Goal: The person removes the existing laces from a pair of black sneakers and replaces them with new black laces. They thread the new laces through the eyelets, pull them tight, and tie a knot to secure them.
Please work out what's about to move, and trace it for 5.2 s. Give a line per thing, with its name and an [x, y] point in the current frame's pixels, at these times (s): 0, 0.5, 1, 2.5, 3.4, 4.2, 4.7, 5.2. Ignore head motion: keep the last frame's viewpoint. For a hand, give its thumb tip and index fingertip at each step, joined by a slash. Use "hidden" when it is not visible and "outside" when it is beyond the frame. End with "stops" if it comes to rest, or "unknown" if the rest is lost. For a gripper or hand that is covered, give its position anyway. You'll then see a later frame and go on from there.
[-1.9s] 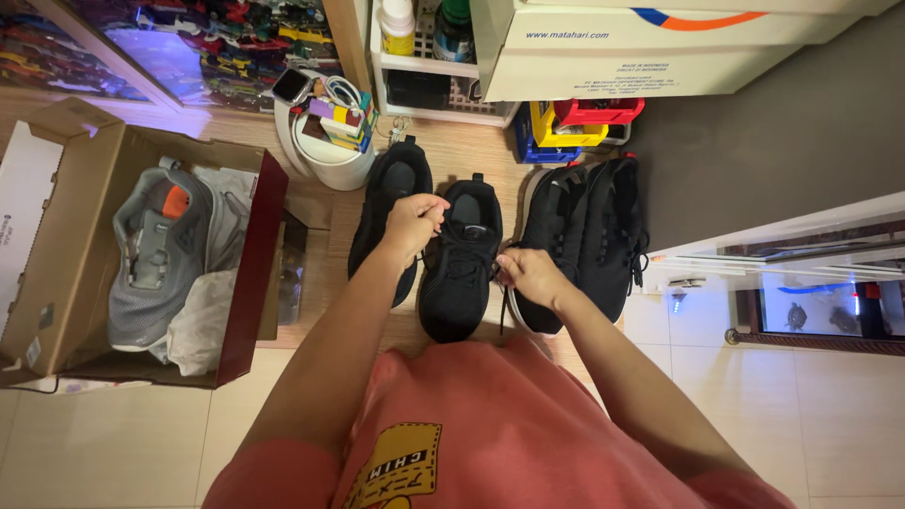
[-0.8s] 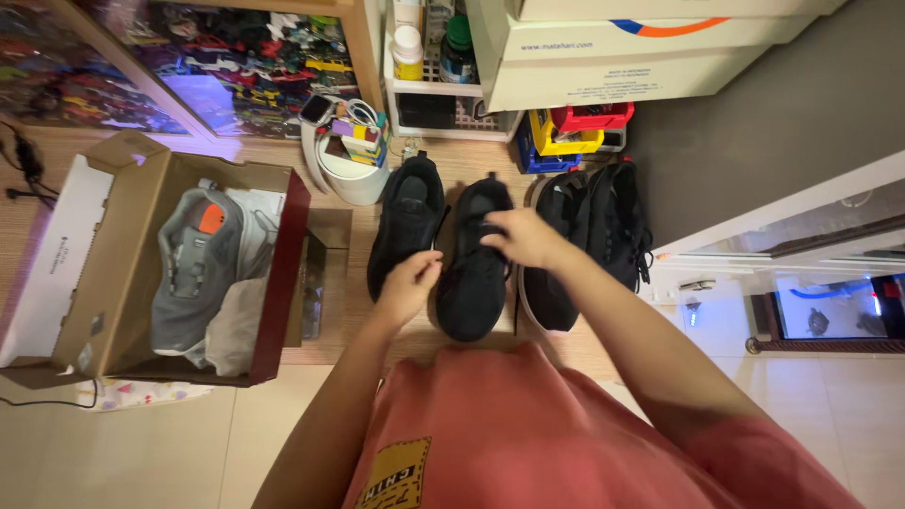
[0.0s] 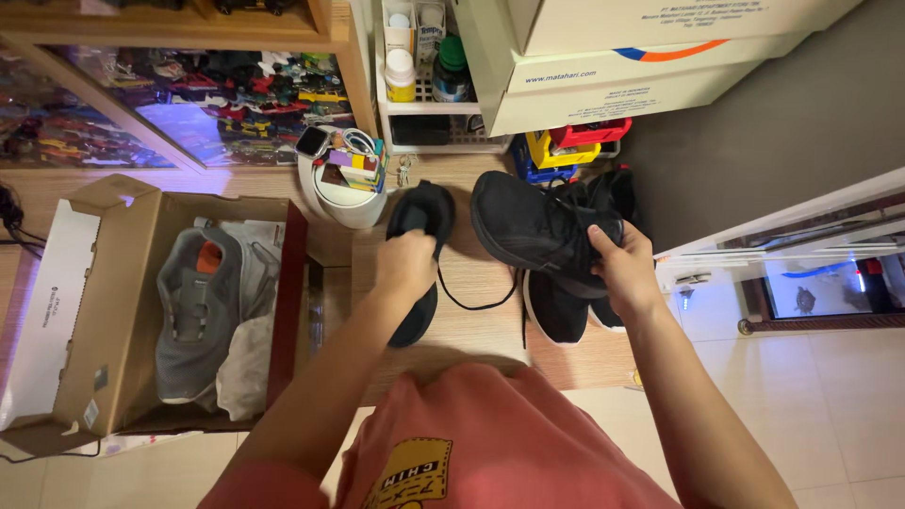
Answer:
black sneaker with black sole: [544, 229] [456, 210] [468, 219] [456, 225] stops
black sneaker with black sole: [416, 262] [403, 317] [443, 297] [463, 285] [486, 296] [464, 300] [475, 312] [471, 281]
black shoelace: [478, 307] [478, 307] hidden [577, 265] [576, 289] [485, 283] [474, 328] [485, 298]
left hand: [429, 261]/[428, 257] [402, 335]/[411, 336] [453, 313]/[452, 316] [486, 302]/[491, 289] [547, 324]/[543, 337] [445, 276]/[454, 280] [433, 326]/[427, 289] [452, 320]/[442, 266]
right hand: [590, 229]/[587, 231] [494, 194]/[502, 191] [496, 208]/[507, 205] [618, 250]/[621, 250] [610, 278]/[614, 276] [510, 295]/[508, 298] [480, 324]/[478, 329] [489, 307]/[486, 309]

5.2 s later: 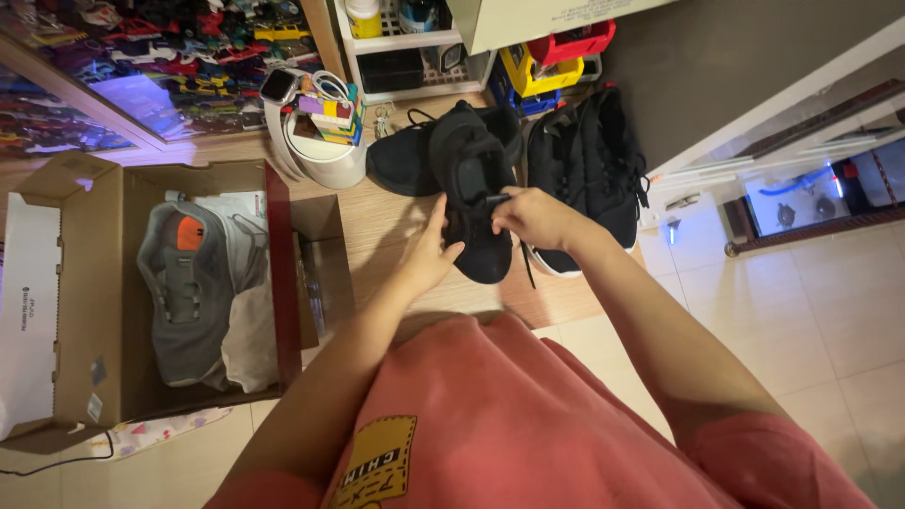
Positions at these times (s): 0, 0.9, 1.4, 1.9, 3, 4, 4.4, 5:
black sneaker with black sole: [477, 198] [486, 220] [520, 239] [502, 255] [495, 250] stops
black shoelace: [495, 212] [528, 214] [522, 228] [525, 215] [508, 252] [507, 258] [504, 256] [512, 250]
left hand: [461, 243]/[444, 187] [481, 191]/[473, 194] [497, 194]/[497, 192] [494, 217]/[492, 217] [491, 257]/[499, 253] [491, 262]/[497, 254] [493, 262]/[496, 253] [510, 245]/[504, 246]
right hand: [500, 222]/[497, 225] [537, 219]/[532, 213] [527, 236]/[523, 229] [506, 262]/[505, 256] [506, 267]/[511, 267] [514, 272]/[513, 265] [509, 264]/[508, 257] [514, 258]/[521, 246]

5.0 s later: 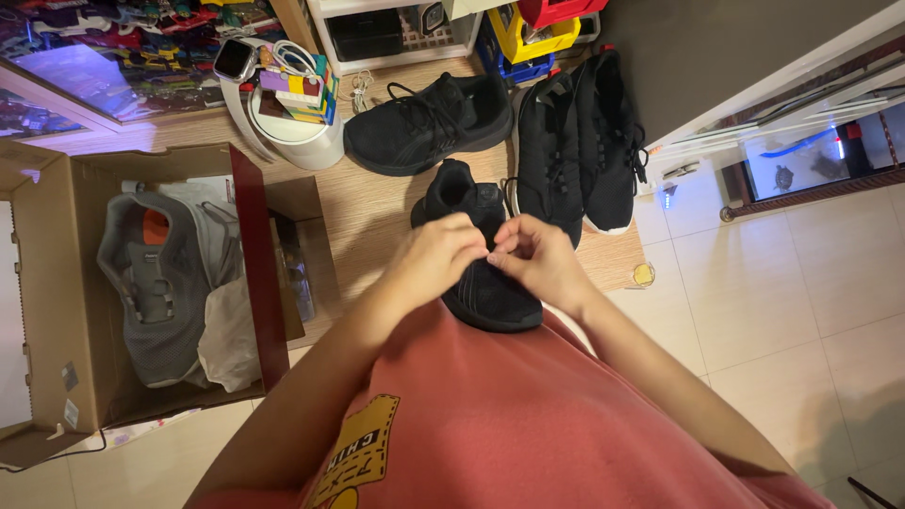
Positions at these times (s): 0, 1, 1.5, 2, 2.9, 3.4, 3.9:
black shoelace: [489, 250] [506, 202] [496, 182] [487, 220] [411, 198] stops
left hand: [486, 248]/[480, 248] [446, 184]/[445, 144] [406, 171]/[402, 167] [463, 219]/[452, 240] [507, 245]/[511, 243] [501, 241]/[500, 245] [501, 241]/[501, 247]
right hand: [493, 258]/[499, 245] [533, 203]/[543, 218] [611, 181]/[613, 196] [594, 217]/[582, 229] [517, 263]/[519, 267] [514, 257]/[519, 260] [512, 252]/[519, 255]

